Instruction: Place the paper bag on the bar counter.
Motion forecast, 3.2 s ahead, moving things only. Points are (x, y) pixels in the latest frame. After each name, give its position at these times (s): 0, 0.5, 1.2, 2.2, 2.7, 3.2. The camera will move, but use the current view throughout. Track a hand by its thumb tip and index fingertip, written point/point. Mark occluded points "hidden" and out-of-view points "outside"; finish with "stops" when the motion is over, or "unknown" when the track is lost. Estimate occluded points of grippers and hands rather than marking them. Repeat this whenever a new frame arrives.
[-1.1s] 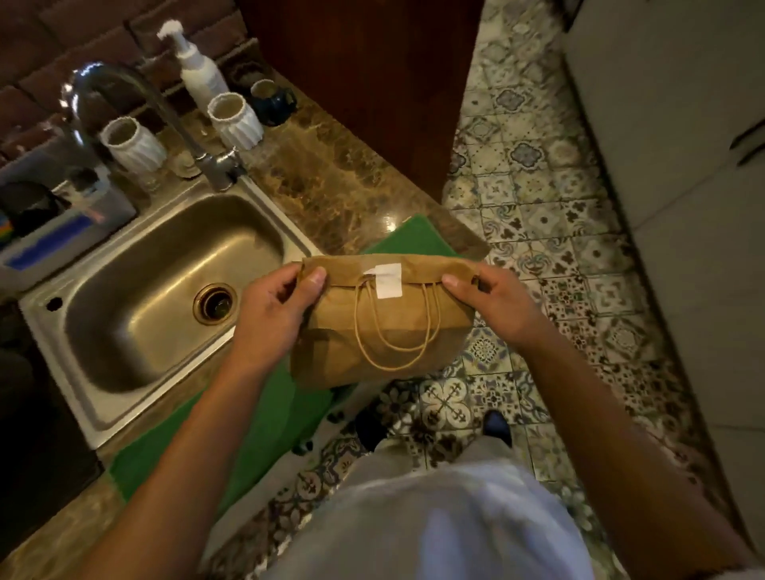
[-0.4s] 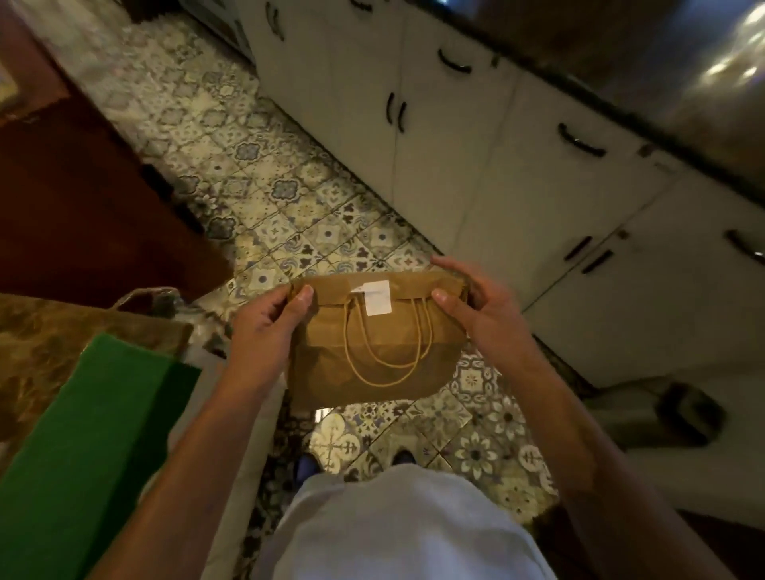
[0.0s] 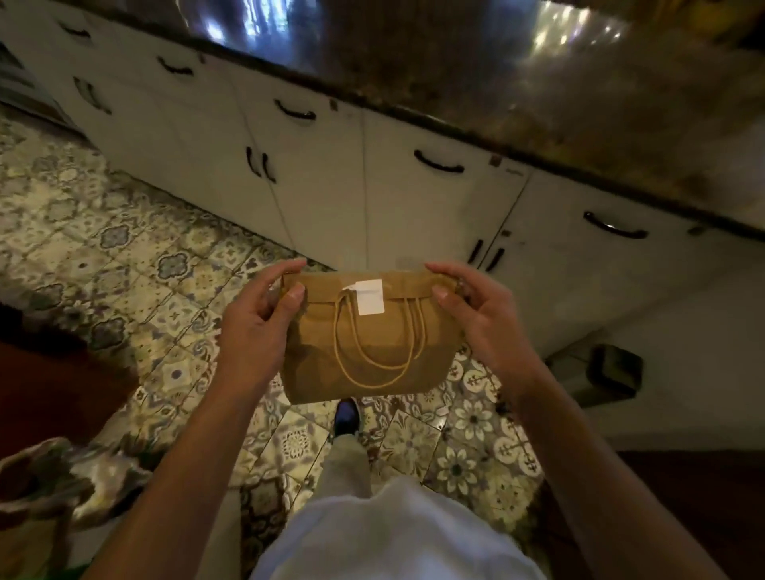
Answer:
brown paper bag with handles: (372, 335) (381, 184) (504, 61) outside outside outside
left hand: (300, 285)/(305, 258) (332, 128)/(338, 108) outside outside outside outside
right hand: (440, 290)/(428, 265) (452, 159)/(445, 133) (592, 28)/(595, 4) outside outside outside

